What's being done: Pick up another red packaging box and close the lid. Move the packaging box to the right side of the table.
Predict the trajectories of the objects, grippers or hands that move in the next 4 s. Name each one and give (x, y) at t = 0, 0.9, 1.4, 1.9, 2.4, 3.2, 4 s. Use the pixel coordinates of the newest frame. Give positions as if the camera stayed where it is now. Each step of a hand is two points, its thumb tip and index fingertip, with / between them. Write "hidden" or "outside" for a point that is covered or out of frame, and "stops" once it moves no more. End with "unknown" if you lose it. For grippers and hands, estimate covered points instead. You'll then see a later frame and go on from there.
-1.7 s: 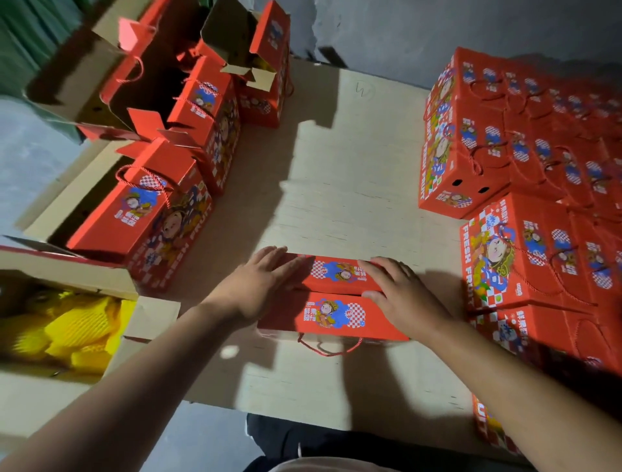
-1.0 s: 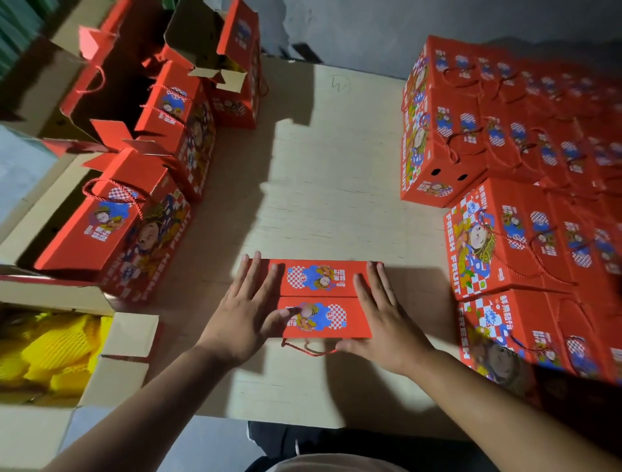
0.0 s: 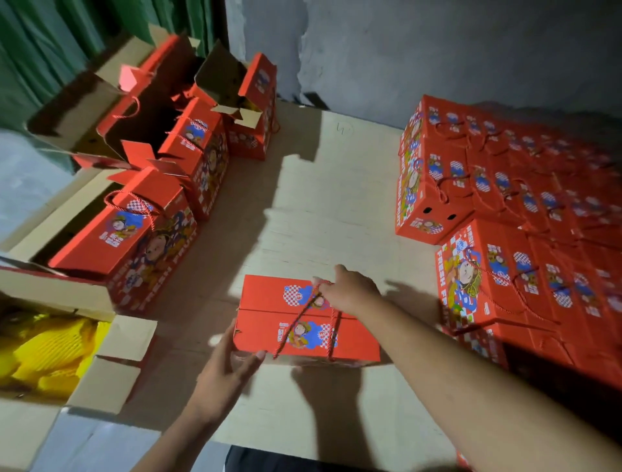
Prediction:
red fruit gift box with rope handles: (307, 321) (326, 310) (409, 310) (433, 274) (447, 268) (434, 265) (434, 265)
red fruit gift box with rope handles: (51, 352) (51, 352) (51, 352) (51, 352) (51, 352) (51, 352) (11, 361)
left hand: (264, 353)/(248, 320) (289, 320)/(276, 301) (425, 380)/(396, 302) (440, 302)/(421, 258) (438, 264)/(433, 248) (175, 261)/(174, 243) (112, 376)/(133, 362)
right hand: (314, 279)/(337, 275) (341, 279)/(330, 259) (433, 255)/(427, 243) (477, 228)/(474, 211) (491, 221)/(487, 204) (317, 289)/(319, 278) unknown

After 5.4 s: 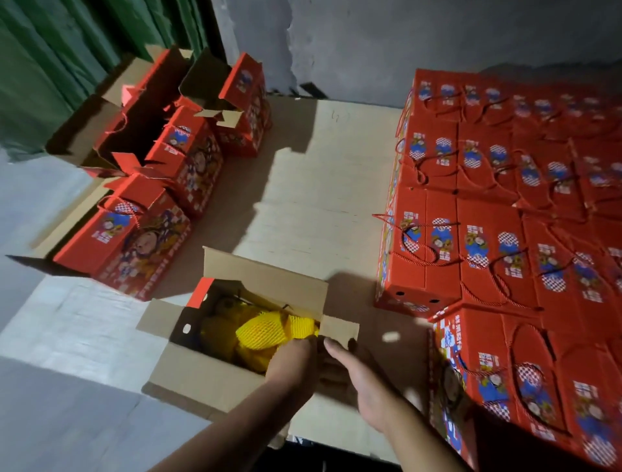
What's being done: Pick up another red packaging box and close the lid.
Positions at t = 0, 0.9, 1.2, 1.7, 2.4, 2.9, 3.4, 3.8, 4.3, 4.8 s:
red fruit gift box with rope handles: (253, 336) (244, 339) (196, 335) (212, 342) (224, 347) (223, 348) (223, 338) (223, 338) (221, 345) (220, 345)
left hand: (326, 354)/(325, 352) (141, 315)/(155, 312) (146, 300)/(157, 297) (179, 328)/(195, 290) (173, 340)/(195, 306) (165, 348)/(194, 318) (188, 336)/(204, 298) (190, 367)/(207, 311) (197, 354)/(206, 310) (191, 325)/(205, 309)
right hand: (316, 340)/(321, 337) (330, 336)/(346, 332) (318, 332)/(323, 328) (285, 333)/(300, 320) (307, 383)/(301, 345) (299, 407)/(300, 355) (296, 364)/(306, 338) (270, 387)/(299, 338) (270, 384)/(297, 338) (283, 373)/(299, 337)

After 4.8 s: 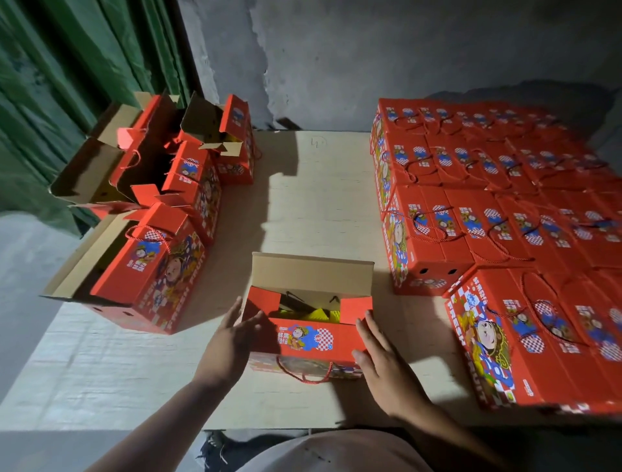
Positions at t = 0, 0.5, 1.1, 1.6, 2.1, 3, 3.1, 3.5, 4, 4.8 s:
left hand: (257, 327)/(264, 311) (252, 337)/(258, 332) (257, 332)/(249, 292) (273, 354)/(251, 307) (293, 323)/(283, 287) (275, 308)/(271, 288) (262, 310)/(250, 291) (261, 310)/(257, 296) (260, 312)/(249, 301) (246, 336)/(254, 340)
right hand: (355, 352)/(359, 318) (367, 341)/(373, 317) (350, 329)/(362, 281) (346, 343)/(359, 293) (333, 317)/(336, 284) (346, 305)/(341, 286) (352, 304)/(352, 283) (356, 302)/(356, 306) (358, 300)/(355, 302) (371, 383)/(357, 393)

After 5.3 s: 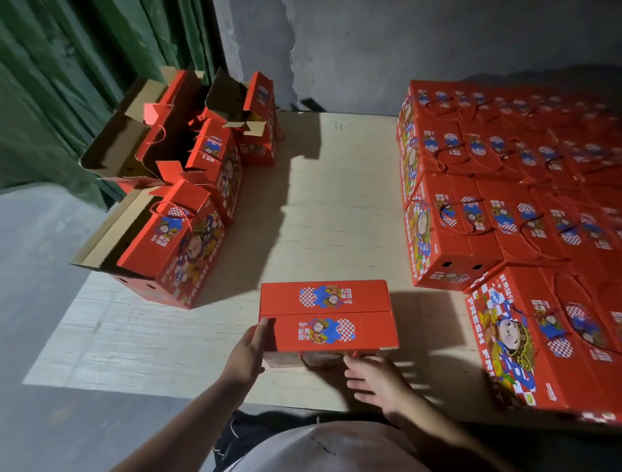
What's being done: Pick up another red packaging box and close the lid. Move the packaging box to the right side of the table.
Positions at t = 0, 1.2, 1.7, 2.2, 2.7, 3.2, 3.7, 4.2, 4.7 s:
red fruit gift box with rope handles: (328, 319) (328, 319) (333, 321) (334, 322) (327, 321) (327, 310) (365, 316) (456, 349) (483, 334)
left hand: (264, 315)/(273, 329) (265, 316)/(278, 335) (266, 315)/(276, 332) (266, 315)/(276, 336) (267, 315)/(272, 331) (263, 301)/(273, 310) (337, 302)/(339, 298) (446, 316)/(435, 317) (486, 334)/(505, 327)
right hand: (342, 357)/(345, 364) (338, 284)/(330, 269) (311, 274)/(332, 292) (322, 285)/(305, 249) (344, 298)/(327, 271) (331, 259)/(304, 242) (396, 267)/(378, 250) (503, 294)/(490, 269) (560, 289)/(552, 268)

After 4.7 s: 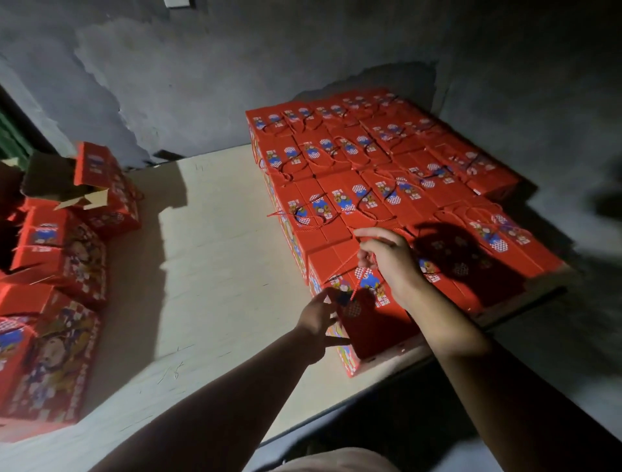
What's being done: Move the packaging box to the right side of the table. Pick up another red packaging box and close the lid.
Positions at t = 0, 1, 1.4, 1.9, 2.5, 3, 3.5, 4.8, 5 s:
red fruit gift box with rope handles: (362, 302) (348, 300) stops
red fruit gift box with rope handles: (41, 355) (41, 355) (29, 361) (40, 362) (83, 371) (145, 387) (139, 401) (155, 402) (149, 401)
left hand: (340, 305)/(349, 292) (119, 307)/(121, 299) outside outside (10, 395)/(14, 400) outside/(41, 456) outside outside outside
right hand: (365, 248)/(354, 234) (229, 301)/(229, 295) (150, 368)/(152, 362) (155, 389)/(150, 383) (145, 354)/(141, 354) (164, 342)/(173, 341) (149, 389)/(150, 352) (183, 406)/(148, 378) (145, 424)/(146, 377)

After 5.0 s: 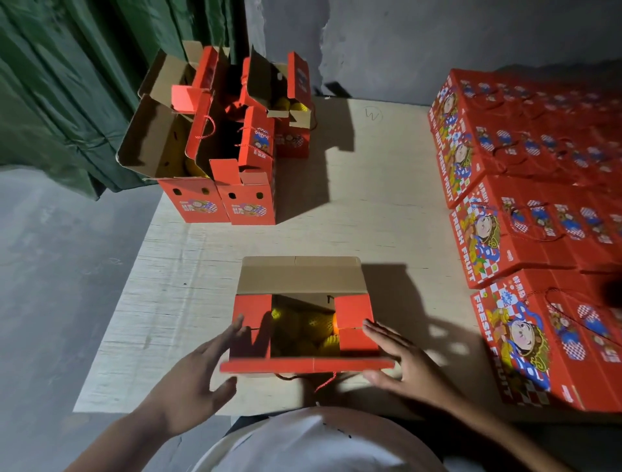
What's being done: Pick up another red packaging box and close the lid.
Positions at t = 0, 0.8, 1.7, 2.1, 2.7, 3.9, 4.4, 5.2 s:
left hand: (234, 378)/(238, 317) (259, 381)/(265, 325) (251, 327)/(227, 294) (257, 329)/(248, 292) (281, 326)/(266, 288) (271, 312)/(252, 278) (240, 331)/(250, 327) (244, 329)/(247, 322)
right hand: (366, 370)/(364, 325) (350, 377)/(354, 328) (355, 336)/(377, 295) (347, 331)/(358, 288) (339, 326)/(351, 286) (346, 317)/(341, 287) (369, 360)/(375, 374) (329, 303)/(319, 306)

